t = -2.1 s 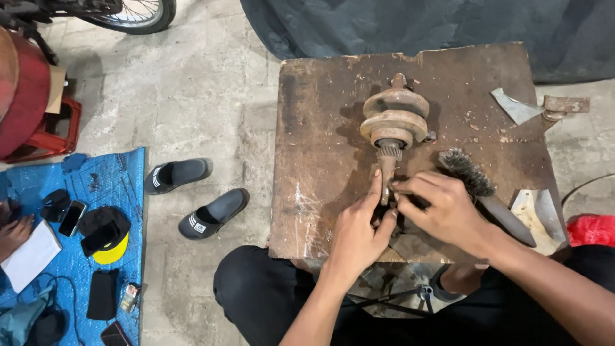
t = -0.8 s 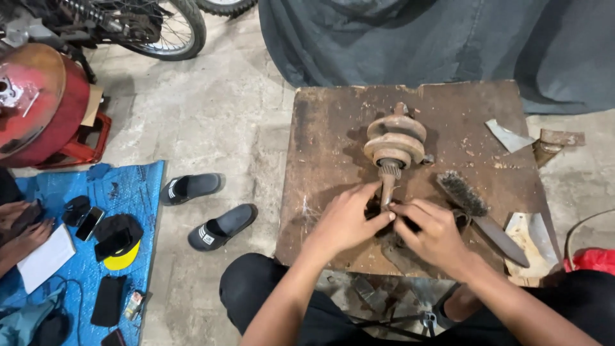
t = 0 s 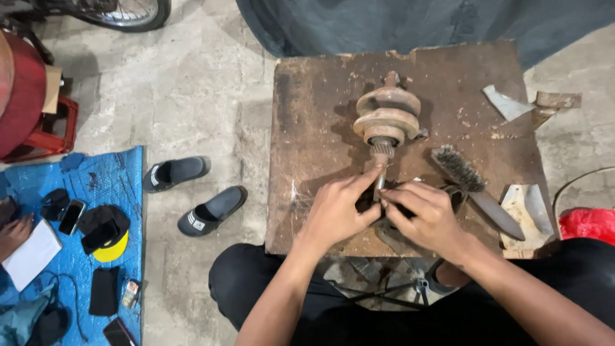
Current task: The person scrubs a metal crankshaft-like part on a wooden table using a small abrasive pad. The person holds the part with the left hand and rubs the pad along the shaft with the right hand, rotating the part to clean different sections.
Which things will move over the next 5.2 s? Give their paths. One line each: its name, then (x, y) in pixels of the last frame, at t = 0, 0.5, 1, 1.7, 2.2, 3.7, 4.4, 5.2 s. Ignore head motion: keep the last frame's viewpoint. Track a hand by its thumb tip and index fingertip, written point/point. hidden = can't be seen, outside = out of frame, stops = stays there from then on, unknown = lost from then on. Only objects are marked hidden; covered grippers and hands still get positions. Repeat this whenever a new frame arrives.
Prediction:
small abrasive pad: (381, 195) (382, 190) (388, 186) (385, 189) (384, 187) (386, 186) (388, 178) (386, 180)
right hand: (383, 201)/(382, 201) (384, 198)/(383, 197) (389, 191)/(392, 190) (388, 192)/(387, 192) (387, 193)/(387, 191) (388, 189)/(387, 183) (390, 181)/(387, 176) (388, 185)/(387, 175)

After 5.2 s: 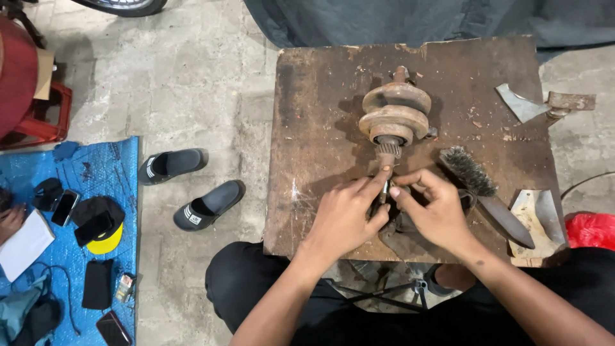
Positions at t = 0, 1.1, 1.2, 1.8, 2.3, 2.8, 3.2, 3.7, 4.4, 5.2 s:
small abrasive pad: (392, 184) (392, 182) (390, 187) (390, 187) (387, 189) (387, 195) (389, 197) (393, 186) (389, 196) (392, 185)
left hand: (385, 210)/(389, 174) (387, 212)/(388, 176) (386, 210)/(389, 177) (383, 210)/(388, 176) (388, 215)/(392, 168) (388, 222)/(388, 170) (387, 219)/(384, 166) (399, 227)/(387, 169) (401, 229)/(383, 175) (388, 212)/(381, 173)
right hand: (394, 189)/(393, 178) (395, 187)/(395, 178) (392, 193)/(394, 180) (389, 195)/(393, 181) (392, 193)/(389, 188) (391, 197)/(387, 189) (390, 201)/(387, 195) (395, 189)/(392, 187) (391, 202)/(388, 199) (397, 190)/(396, 187)

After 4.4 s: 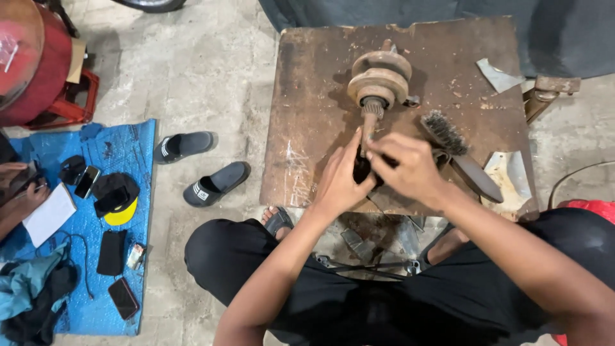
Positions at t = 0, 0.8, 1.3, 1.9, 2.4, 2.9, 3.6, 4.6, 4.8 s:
small abrasive pad: (369, 149) (372, 140) (373, 144) (373, 144) (367, 151) (372, 144) (367, 152) (387, 163) (397, 159)
rusty metal crankshaft: (377, 90) (373, 91) (369, 80) (370, 82) (371, 83) (372, 82) (371, 82) (374, 85) (373, 86)
left hand: (378, 177)/(364, 130) (365, 158)/(362, 128) (362, 155)/(357, 108) (364, 159)/(354, 109) (364, 160)/(355, 110) (364, 161)/(357, 112) (363, 158)/(359, 110) (375, 173)/(370, 117) (376, 175)/(370, 117)
right hand: (370, 155)/(368, 151) (376, 144)/(375, 142) (377, 146)/(376, 146) (375, 144)/(373, 144) (372, 154)/(371, 157) (377, 148)/(376, 153) (374, 151)/(371, 150) (389, 169)/(391, 170) (396, 172)/(407, 175)

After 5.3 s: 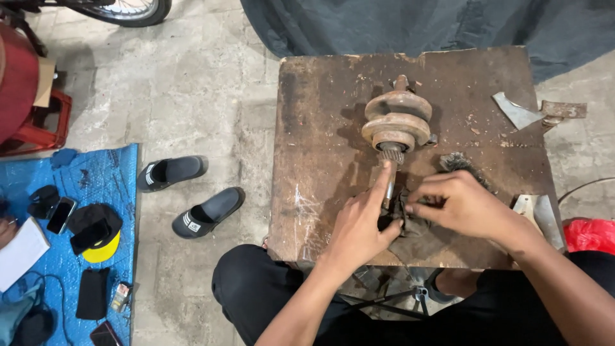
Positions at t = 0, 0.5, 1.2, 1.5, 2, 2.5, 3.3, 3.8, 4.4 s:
small abrasive pad: (406, 204) (388, 186) (382, 201) (385, 201) (390, 189) (384, 204) (390, 190) (392, 190) (384, 200)
left hand: (401, 223)/(385, 161) (400, 215)/(391, 196) (389, 215)/(383, 198) (393, 213)/(385, 199) stops
right hand: (409, 211)/(407, 208) (390, 191)/(386, 189) (384, 202)/(378, 203) (388, 203)/(384, 204) (393, 191)/(388, 192) (389, 207)/(387, 209) (394, 193)/(390, 192) (396, 191)/(392, 190) (392, 205)/(386, 205)

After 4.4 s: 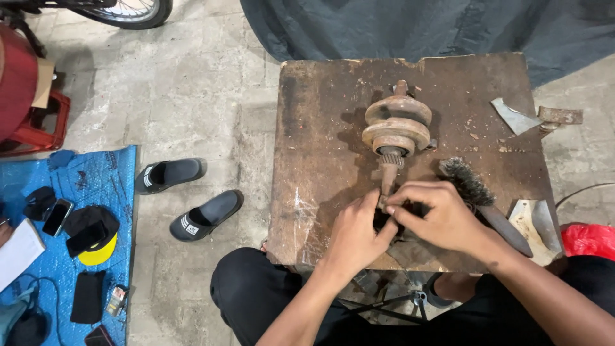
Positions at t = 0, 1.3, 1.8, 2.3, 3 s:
right hand: (393, 209)/(387, 210) (390, 203)/(381, 199) (388, 209)/(386, 208) (392, 202)/(399, 204) (387, 210)/(388, 212)

